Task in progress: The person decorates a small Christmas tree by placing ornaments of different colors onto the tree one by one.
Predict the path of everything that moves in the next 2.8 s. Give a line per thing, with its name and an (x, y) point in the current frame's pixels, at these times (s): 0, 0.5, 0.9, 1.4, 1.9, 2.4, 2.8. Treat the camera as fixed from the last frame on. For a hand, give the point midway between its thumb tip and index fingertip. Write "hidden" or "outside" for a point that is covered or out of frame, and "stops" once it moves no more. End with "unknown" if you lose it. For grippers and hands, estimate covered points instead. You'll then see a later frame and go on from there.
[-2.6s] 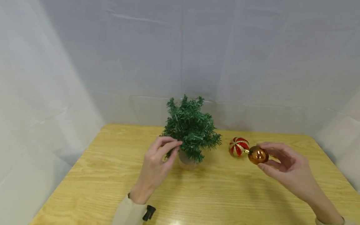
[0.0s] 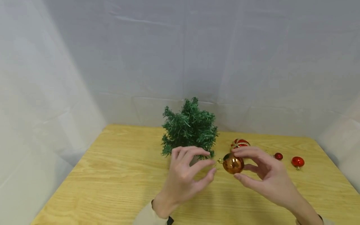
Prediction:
shiny bronze ball ornament: (233, 163) (236, 165) (242, 169) (235, 168) (228, 167) (222, 166) (220, 160)
left hand: (210, 164) (205, 162) (206, 163) (206, 163) (204, 162) (202, 157) (200, 147)
right hand: (230, 163) (228, 166) (226, 169) (215, 168) (215, 164) (216, 157) (215, 148)

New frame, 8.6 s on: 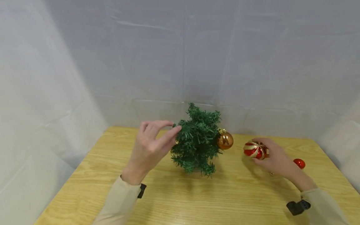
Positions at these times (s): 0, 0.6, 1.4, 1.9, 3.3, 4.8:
small green Christmas tree: (197, 139) (192, 138) (188, 138) (186, 137) (183, 135) (183, 135)
large red and gold striped ornament: (256, 150) (267, 156) (262, 173) (256, 176) (221, 171) (206, 184)
left hand: (173, 132) (174, 130) (174, 128) (173, 129) (184, 168) (178, 163)
right hand: (244, 149) (262, 152) (262, 168) (257, 172) (221, 167) (198, 179)

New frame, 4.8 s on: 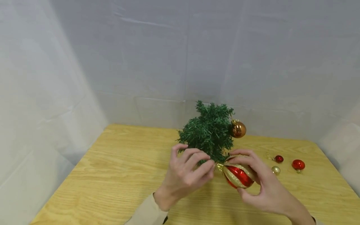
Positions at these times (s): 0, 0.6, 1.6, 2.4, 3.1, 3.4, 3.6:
large red and gold striped ornament: (239, 173) (239, 175) (238, 172) (222, 186) (212, 176) (206, 166) (199, 161)
left hand: (207, 162) (207, 165) (210, 169) (208, 167) (200, 148) (194, 142) (189, 136)
right hand: (227, 172) (220, 170) (217, 169) (220, 169) (213, 155) (204, 149) (198, 143)

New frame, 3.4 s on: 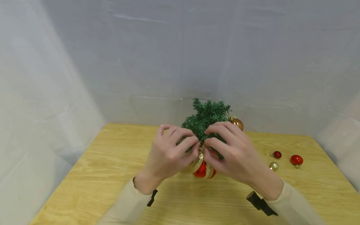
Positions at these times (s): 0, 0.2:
large red and gold striped ornament: (204, 164) (197, 159)
left hand: (191, 140) (185, 135)
right hand: (201, 147) (195, 141)

